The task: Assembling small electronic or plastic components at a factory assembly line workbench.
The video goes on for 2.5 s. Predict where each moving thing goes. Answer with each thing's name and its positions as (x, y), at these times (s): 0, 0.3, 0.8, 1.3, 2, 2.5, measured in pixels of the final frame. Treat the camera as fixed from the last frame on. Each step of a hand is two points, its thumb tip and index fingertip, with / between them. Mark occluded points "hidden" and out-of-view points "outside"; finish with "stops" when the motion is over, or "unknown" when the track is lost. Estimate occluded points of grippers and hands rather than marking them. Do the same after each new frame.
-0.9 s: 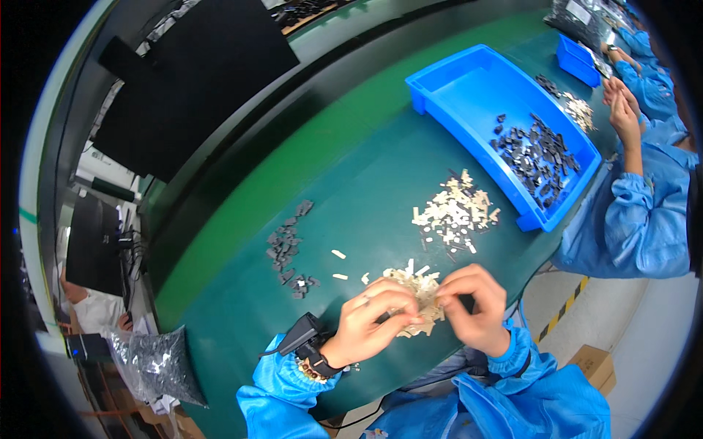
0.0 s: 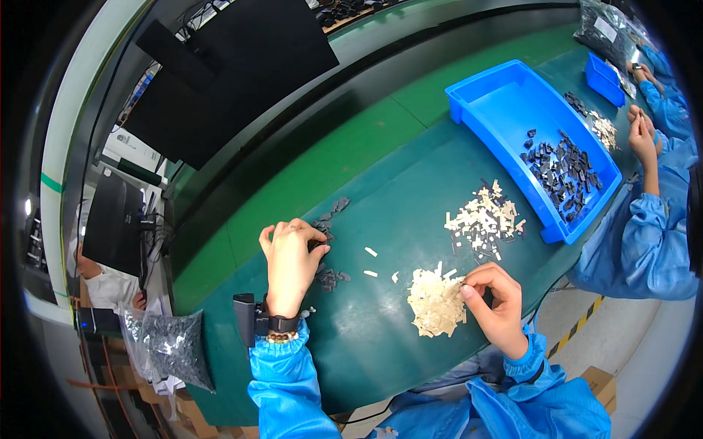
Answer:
small black plastic part: hidden hidden (458, 286) (442, 304) (440, 309) (439, 309)
small black adhesive strip: (462, 283) (473, 283) (475, 282) (451, 296) stops
left hand: (325, 250)/(320, 243) (337, 240)/(335, 235) (444, 299)/(447, 282) (432, 308)/(437, 300) stops
right hand: (464, 289)/(467, 288) (475, 287)/(479, 289) (473, 290)/(479, 289) (454, 303)/(451, 300) (449, 308)/(454, 306) (448, 309)/(452, 308)

